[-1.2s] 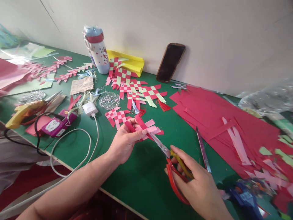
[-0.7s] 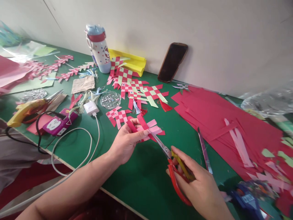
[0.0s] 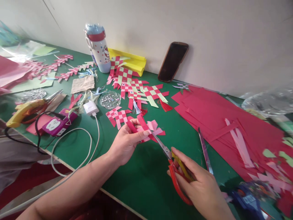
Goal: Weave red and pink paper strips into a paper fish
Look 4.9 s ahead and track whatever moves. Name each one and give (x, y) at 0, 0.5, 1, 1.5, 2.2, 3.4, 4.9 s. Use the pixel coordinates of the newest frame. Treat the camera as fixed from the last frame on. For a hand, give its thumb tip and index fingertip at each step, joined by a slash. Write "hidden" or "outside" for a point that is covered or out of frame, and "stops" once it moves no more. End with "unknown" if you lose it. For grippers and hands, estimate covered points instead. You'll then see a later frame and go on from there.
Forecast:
red and pink woven paper fish: (143, 128) (142, 129) (137, 122) (124, 153) (121, 156) (126, 161) (135, 134)
scissors with red and yellow handles: (170, 158) (183, 151) (180, 148) (184, 151) (184, 151) (184, 151) hidden
small red and pink paper offcuts: hidden (155, 138) (155, 138) (153, 138) (151, 133) hidden hidden
left hand: (150, 131)/(144, 125) (142, 132)/(143, 122) (143, 127)/(137, 111) (126, 162)/(128, 133) (119, 165)/(124, 138) (127, 164)/(126, 140) (141, 129)/(144, 130)
right hand: (172, 168)/(170, 148) (182, 160)/(185, 143) (183, 157)/(188, 142) (151, 156)/(155, 134) (153, 136)/(149, 137) outside unknown

